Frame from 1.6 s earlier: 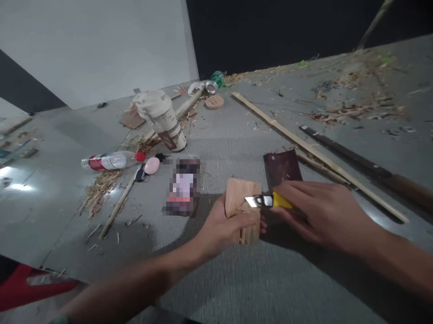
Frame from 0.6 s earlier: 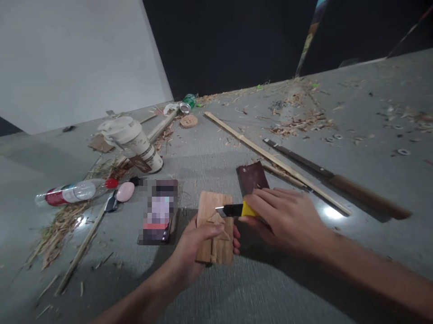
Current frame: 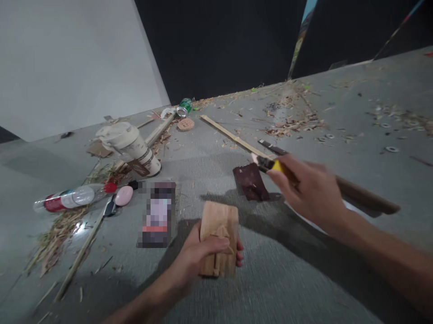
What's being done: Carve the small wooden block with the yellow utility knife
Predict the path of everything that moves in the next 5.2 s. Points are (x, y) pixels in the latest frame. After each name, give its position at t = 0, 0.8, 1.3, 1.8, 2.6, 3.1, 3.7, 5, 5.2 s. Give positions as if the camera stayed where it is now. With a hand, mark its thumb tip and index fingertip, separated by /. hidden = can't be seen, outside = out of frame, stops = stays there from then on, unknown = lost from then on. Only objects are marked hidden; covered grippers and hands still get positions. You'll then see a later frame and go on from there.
small wooden block: (219, 238) (218, 233) (214, 231) (212, 228) stops
yellow utility knife: (274, 167) (242, 215) (283, 161) (238, 217) (244, 206) (238, 224) stops
left hand: (232, 243)/(230, 232) (230, 233)/(229, 224) (231, 241)/(229, 232) (225, 228)/(217, 217) (227, 229)/(222, 218) (230, 234)/(222, 216) (235, 232)/(228, 223) (232, 235)/(225, 223) (232, 235)/(226, 224)
right hand: (269, 172)/(275, 175) (241, 222)/(251, 220) (277, 167)/(285, 173) (237, 224)/(245, 222) (243, 212)/(250, 210) (236, 231)/(246, 227) stops

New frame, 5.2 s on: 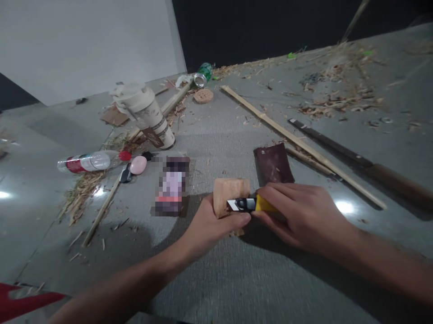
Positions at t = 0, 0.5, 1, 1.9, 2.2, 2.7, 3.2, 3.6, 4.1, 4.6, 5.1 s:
right hand: (257, 211)/(267, 211) (258, 214)/(264, 213) (256, 215)/(264, 215) (260, 216)/(266, 215) (259, 212)/(263, 213) (255, 209)/(257, 207) (255, 210)/(259, 206) (258, 214)/(261, 211) (257, 211)/(260, 208) (258, 216)/(265, 216) (256, 213)/(263, 215)

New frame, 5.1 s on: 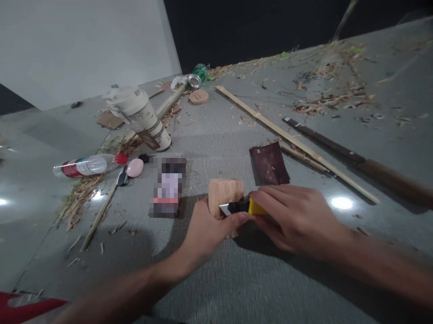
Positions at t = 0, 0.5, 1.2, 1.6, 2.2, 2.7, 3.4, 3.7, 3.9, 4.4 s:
left hand: (253, 213)/(240, 207) (247, 208)/(237, 208) (252, 213)/(238, 201) (249, 212)/(235, 198) (250, 215)/(237, 199) (251, 215)/(238, 199) (252, 217)/(240, 199) (253, 220)/(240, 202) (253, 219)/(243, 201) (254, 220)/(242, 199)

